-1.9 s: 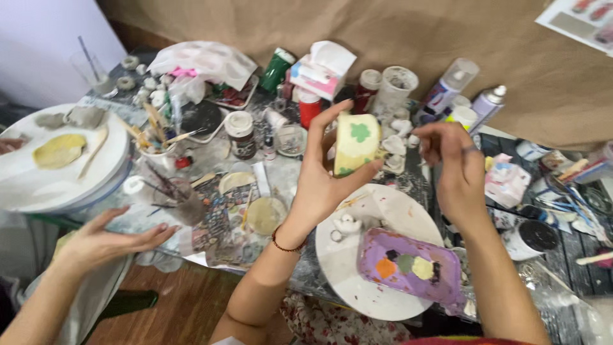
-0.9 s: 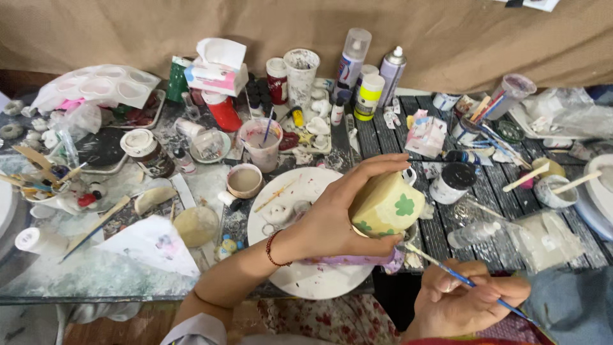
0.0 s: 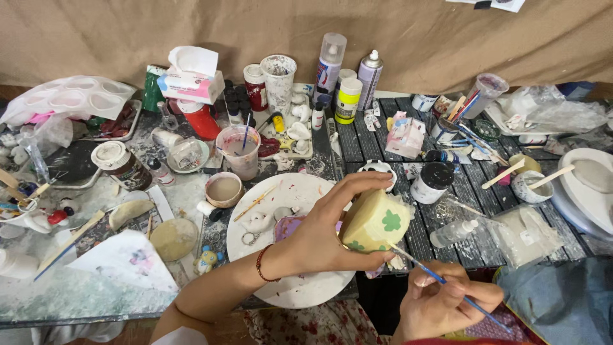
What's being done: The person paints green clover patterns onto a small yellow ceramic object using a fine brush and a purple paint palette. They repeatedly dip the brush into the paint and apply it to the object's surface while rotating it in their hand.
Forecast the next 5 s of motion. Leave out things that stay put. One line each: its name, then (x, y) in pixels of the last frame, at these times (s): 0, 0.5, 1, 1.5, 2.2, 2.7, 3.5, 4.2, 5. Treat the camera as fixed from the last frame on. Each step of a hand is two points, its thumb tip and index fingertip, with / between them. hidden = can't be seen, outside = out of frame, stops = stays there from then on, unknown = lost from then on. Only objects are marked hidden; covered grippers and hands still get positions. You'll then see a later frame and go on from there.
yellow ceramic pot with green clovers: (376, 221) (379, 219) (378, 220) (377, 220) (376, 218) (375, 215) (376, 214) (373, 208) (369, 205)
fine blue paintbrush: (446, 285) (442, 285) (447, 290) (450, 292) (449, 293) (453, 290) (446, 292) (459, 284) (389, 292)
left hand: (385, 262)/(389, 186) (385, 263)/(391, 188) (385, 263)/(389, 190) (386, 264)/(389, 188) (388, 260)/(388, 187) (387, 258)/(384, 184) (390, 252)/(389, 181) (393, 243)/(374, 178) (392, 231)/(365, 176)
right hand: (455, 286)/(459, 285) (440, 288)/(460, 287) (458, 297)/(469, 293) (464, 296)/(473, 296) (453, 286)/(467, 292) (458, 286)/(470, 293) (448, 289)/(465, 292) (463, 274)/(471, 286) (393, 296)/(402, 289)

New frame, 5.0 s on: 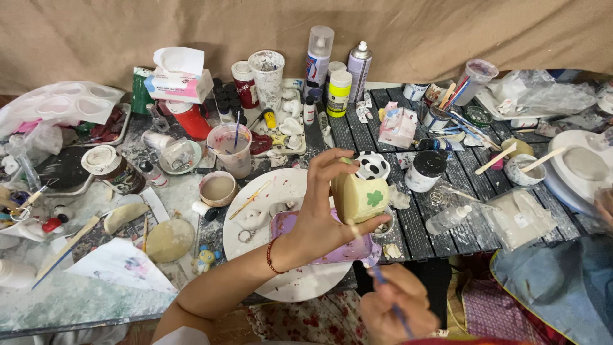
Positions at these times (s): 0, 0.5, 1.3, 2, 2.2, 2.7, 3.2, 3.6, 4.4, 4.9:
fine blue paintbrush: (383, 283) (410, 279) (394, 277) (384, 275) (391, 274) (378, 274) (389, 273) (376, 272) (374, 268) (387, 264)
left hand: (384, 222)/(355, 168) (383, 221)/(353, 173) (382, 218)/(350, 171) (382, 215)/(349, 168) (381, 213)/(348, 168) (381, 212)/(348, 167) stops
right hand: (388, 286)/(396, 280) (414, 284)/(428, 287) (396, 286)/(415, 290) (379, 276)/(399, 278) (388, 281)/(410, 281) (378, 278)/(399, 276) (385, 276)/(406, 279) (370, 273)/(390, 274) (373, 270)/(384, 266) (382, 267)/(392, 266)

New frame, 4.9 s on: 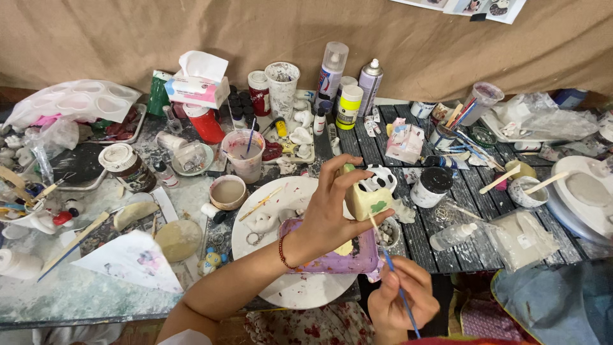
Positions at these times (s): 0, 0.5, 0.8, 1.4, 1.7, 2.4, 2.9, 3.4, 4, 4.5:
yellow ceramic pot with green clovers: (368, 199) (369, 201) (369, 202) (368, 202) (367, 203) (368, 205) (372, 206) (373, 206) (375, 210) (348, 199)
fine blue paintbrush: (394, 273) (391, 277) (391, 280) (389, 282) (387, 283) (385, 286) (400, 279) (395, 279) (405, 283) (431, 270)
left hand: (387, 218)/(366, 173) (385, 217)/(367, 175) (385, 217)/(369, 176) (377, 213)/(372, 181) (375, 213)/(370, 181) (372, 209)/(366, 185) (369, 208)/(368, 196) (367, 204)/(366, 195) (355, 200)/(374, 200) (337, 222)/(355, 176)
right hand: (389, 277)/(399, 275) (388, 283)/(405, 281) (394, 282)/(407, 279) (396, 283)/(407, 277) (387, 280)/(398, 276) (394, 286)/(407, 282) (394, 273)/(412, 272) (390, 277)/(405, 275) (406, 282)/(417, 277) (430, 266)/(435, 267)

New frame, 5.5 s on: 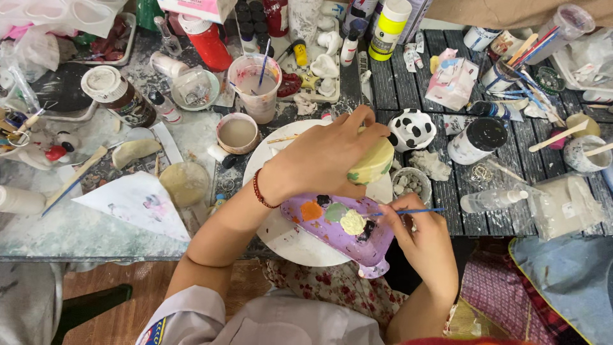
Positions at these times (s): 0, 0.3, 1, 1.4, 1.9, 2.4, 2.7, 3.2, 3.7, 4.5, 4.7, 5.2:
yellow ceramic pot with green clovers: (372, 160) (376, 157) (395, 166) (411, 141) (400, 148) (432, 163) (428, 174) (425, 181) (421, 172) stops
fine blue paintbrush: (403, 213) (403, 216) (409, 219) (503, 253) (524, 254) (528, 280) (515, 286) (464, 277) (477, 284) (478, 277) (481, 281) (467, 281)
left hand: (357, 191)/(386, 133) (365, 186)/(390, 124) (390, 199)/(433, 122) (430, 187)/(433, 111) (394, 161)/(411, 121) (434, 205)/(413, 112) (440, 216)/(404, 106) (445, 218)/(409, 124) (440, 209)/(398, 117) (437, 208)/(417, 128) stops
right hand: (383, 209)/(391, 212) (382, 215)/(388, 217) (396, 217)/(399, 219) (524, 252)/(519, 254) (561, 264)/(535, 263) (553, 290)/(531, 277) (539, 303)/(519, 286) (477, 297)/(476, 277) (500, 307)/(496, 286) (492, 287)/(464, 264) (497, 289)/(482, 271) (490, 296)/(468, 268)

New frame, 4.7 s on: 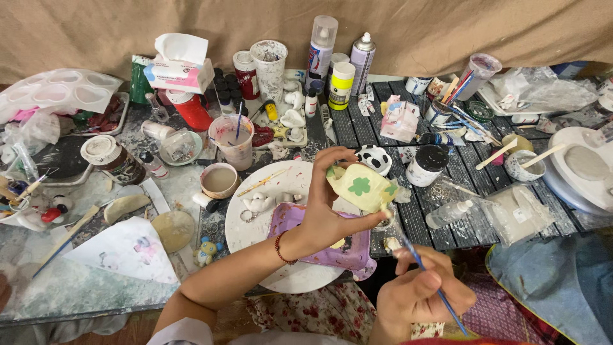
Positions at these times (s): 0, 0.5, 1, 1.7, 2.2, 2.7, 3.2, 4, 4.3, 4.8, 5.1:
yellow ceramic pot with green clovers: (363, 187) (363, 187) (362, 185) (371, 187) (394, 208) (398, 208) (393, 203) stops
fine blue paintbrush: (425, 272) (414, 274) (410, 275) (439, 238) (452, 237) (459, 236) (496, 270) (470, 280) (466, 274) (468, 272) (455, 276)
left hand: (384, 218)/(350, 155) (386, 218)/(350, 154) (384, 216)/(349, 152) (383, 221)/(366, 161) (369, 221)/(397, 187) (376, 217)/(393, 199) (377, 213)/(391, 193) (372, 216)/(393, 176) (371, 216)/(393, 177) (372, 216)/(391, 176) (369, 215)/(389, 174)
right hand: (433, 274)/(429, 266) (426, 279)/(417, 265) (421, 277)/(422, 265) (398, 228)/(424, 240) (408, 227)/(440, 240) (405, 229)/(444, 233) (526, 311)/(483, 269) (465, 281)/(471, 270) (459, 272)/(467, 264) (466, 272)/(472, 265) (461, 282)/(462, 267)

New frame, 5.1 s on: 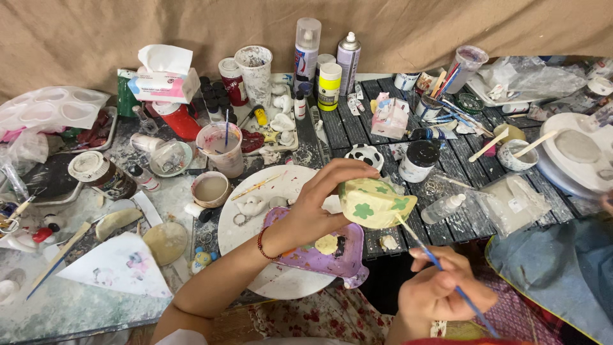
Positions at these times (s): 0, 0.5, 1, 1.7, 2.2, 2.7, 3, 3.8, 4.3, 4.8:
fine blue paintbrush: (445, 274) (427, 280) (428, 276) (423, 275) (421, 274) (425, 274) (429, 275) (432, 277) (427, 280) (424, 278)
right hand: (450, 280)/(453, 264) (436, 288)/(432, 274) (431, 287)/(435, 271) (422, 282)/(434, 270) (416, 278)/(427, 264) (424, 279)/(436, 270) (425, 277)/(434, 265) (431, 285)/(440, 275) (430, 279)/(421, 267) (432, 285)/(440, 279)

